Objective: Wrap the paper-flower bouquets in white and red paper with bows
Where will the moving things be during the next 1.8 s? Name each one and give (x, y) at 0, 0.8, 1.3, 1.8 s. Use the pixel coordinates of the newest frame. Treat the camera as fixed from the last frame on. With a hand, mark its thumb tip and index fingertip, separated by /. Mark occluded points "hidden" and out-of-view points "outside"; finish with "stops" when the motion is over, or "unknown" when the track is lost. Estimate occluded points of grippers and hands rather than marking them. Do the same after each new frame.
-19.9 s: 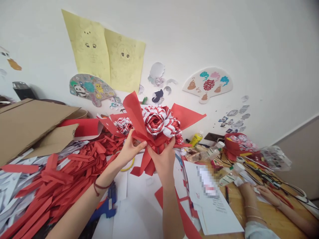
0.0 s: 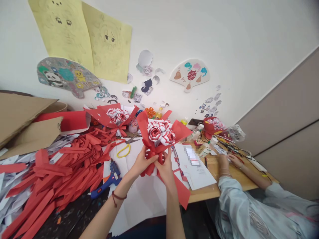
red-wrapped paper-flower bouquet: (159, 138) (155, 139) (161, 138) (163, 122)
left hand: (158, 154)/(154, 146) (157, 155)/(149, 144) (161, 157)/(151, 143) (162, 136)/(150, 125)
right hand: (155, 156)/(169, 144) (156, 157)/(158, 149) (161, 157)/(162, 148) (161, 137)/(161, 130)

